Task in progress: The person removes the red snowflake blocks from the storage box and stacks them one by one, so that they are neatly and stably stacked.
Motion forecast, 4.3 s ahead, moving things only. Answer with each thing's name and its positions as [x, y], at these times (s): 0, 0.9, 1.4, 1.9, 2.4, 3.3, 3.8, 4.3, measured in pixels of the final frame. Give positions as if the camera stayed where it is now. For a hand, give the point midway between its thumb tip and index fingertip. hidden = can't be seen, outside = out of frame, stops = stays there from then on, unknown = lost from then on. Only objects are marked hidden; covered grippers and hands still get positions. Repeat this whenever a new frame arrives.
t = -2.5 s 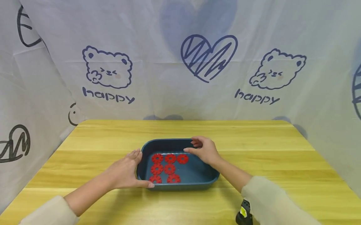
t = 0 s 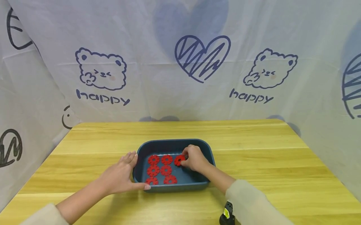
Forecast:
red snowflake block: [180, 161] [187, 152] [201, 152] [215, 153] [223, 155] [230, 167] stops
right hand: [180, 157] [187, 150] [201, 151] [215, 153] [223, 156] [228, 166] [228, 166] [229, 156]

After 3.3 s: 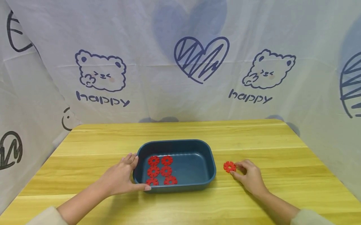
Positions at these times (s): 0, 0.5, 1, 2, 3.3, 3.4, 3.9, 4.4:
right hand: [228, 166] [228, 166] [229, 156] [202, 138] [167, 145] [166, 147] [168, 156] [168, 158]

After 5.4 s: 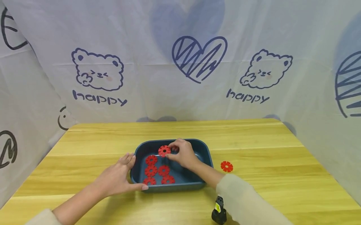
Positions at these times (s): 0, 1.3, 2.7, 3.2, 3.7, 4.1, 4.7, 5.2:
red snowflake block: [164, 151] [190, 148] [223, 155] [226, 163] stops
right hand: [166, 150] [191, 148] [222, 156] [225, 163] [225, 165] [226, 165] [225, 165] [227, 161]

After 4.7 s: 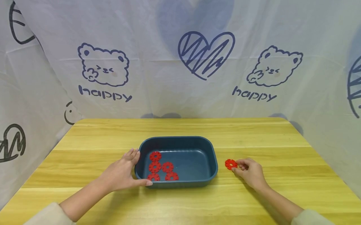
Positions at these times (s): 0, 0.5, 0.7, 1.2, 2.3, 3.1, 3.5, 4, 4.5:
right hand: [230, 164] [232, 160] [235, 147] [223, 132] [181, 142] [166, 161] [167, 164] stops

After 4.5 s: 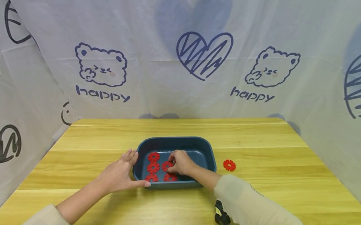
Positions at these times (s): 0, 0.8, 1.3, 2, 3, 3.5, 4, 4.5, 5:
red snowflake block: [168, 166] [168, 158] [174, 152] [188, 153] [217, 153] [225, 160] [229, 163] stops
right hand: [167, 164] [168, 156] [174, 152] [187, 152] [215, 153] [223, 159] [226, 162] stops

